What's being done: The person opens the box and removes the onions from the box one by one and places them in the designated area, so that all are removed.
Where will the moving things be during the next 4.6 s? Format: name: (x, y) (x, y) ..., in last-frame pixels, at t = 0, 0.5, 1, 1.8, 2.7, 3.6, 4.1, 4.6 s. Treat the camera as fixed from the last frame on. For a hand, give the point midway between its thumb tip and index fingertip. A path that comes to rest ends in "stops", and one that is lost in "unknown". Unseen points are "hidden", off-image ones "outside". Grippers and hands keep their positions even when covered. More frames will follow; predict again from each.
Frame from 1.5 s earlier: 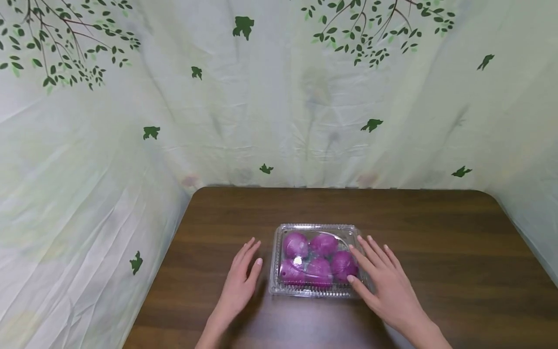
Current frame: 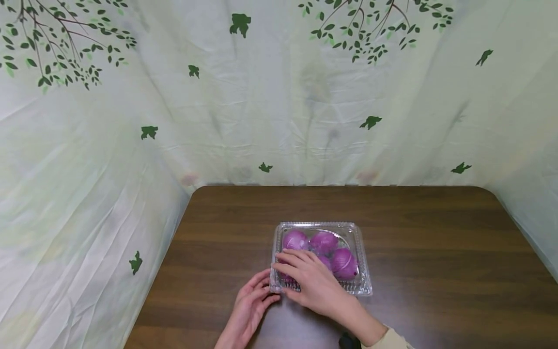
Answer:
right hand: (268, 278) (265, 283) (265, 283) (263, 287) (263, 282) (278, 271) (316, 267) (331, 269)

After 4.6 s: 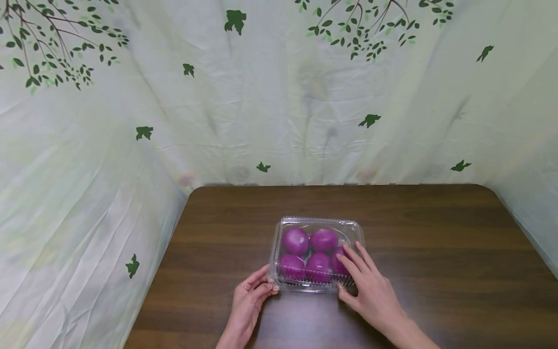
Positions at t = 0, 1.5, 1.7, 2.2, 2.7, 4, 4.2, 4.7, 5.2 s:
clear plastic clamshell box: (318, 254) (319, 253) (321, 253) (322, 252) (321, 247) stops
left hand: (264, 275) (277, 262) stops
right hand: (331, 270) (357, 257) (360, 252) (361, 233) (358, 209) (346, 197) (344, 200) stops

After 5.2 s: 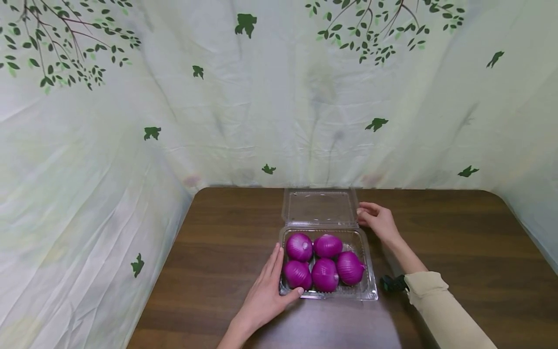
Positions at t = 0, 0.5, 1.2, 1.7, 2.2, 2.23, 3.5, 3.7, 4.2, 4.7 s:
purple onion: (350, 269) (350, 269) (350, 269) (350, 269) (351, 267) (351, 267) (355, 262) (359, 259) (370, 256) (381, 252)
right hand: (351, 207) (354, 219) (347, 252) (336, 265) (337, 266) (337, 266) (343, 263) (347, 260) (356, 258) (369, 253)

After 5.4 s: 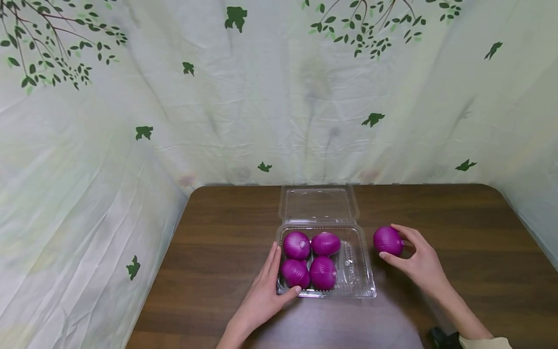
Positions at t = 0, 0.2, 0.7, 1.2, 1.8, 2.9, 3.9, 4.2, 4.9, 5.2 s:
right hand: (377, 239) (378, 237) (377, 236) (378, 234) (380, 236) (360, 239) (321, 241) (319, 239) stops

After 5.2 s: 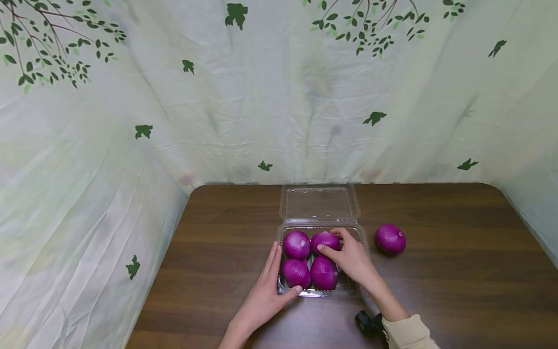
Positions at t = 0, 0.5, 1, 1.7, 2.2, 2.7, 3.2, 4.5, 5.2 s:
purple onion: (326, 243) (326, 242) (328, 240) (335, 243) (349, 247) (371, 252) (386, 255) (433, 245) (426, 240)
right hand: (317, 238) (316, 238) (319, 238) (324, 242) (338, 247) (359, 250) (377, 255) (418, 241) (412, 238)

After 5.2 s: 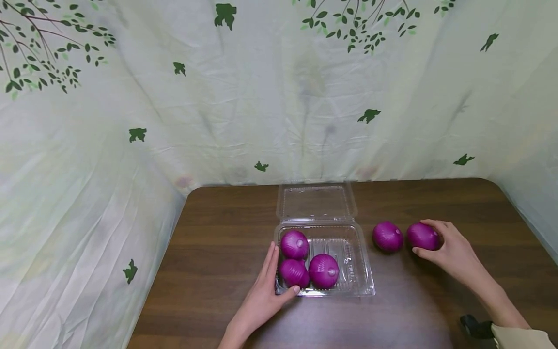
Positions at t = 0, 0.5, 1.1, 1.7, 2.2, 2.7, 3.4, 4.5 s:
right hand: (409, 236) (407, 233) (407, 234) (405, 234) (375, 242) (346, 257) (315, 268) (311, 263)

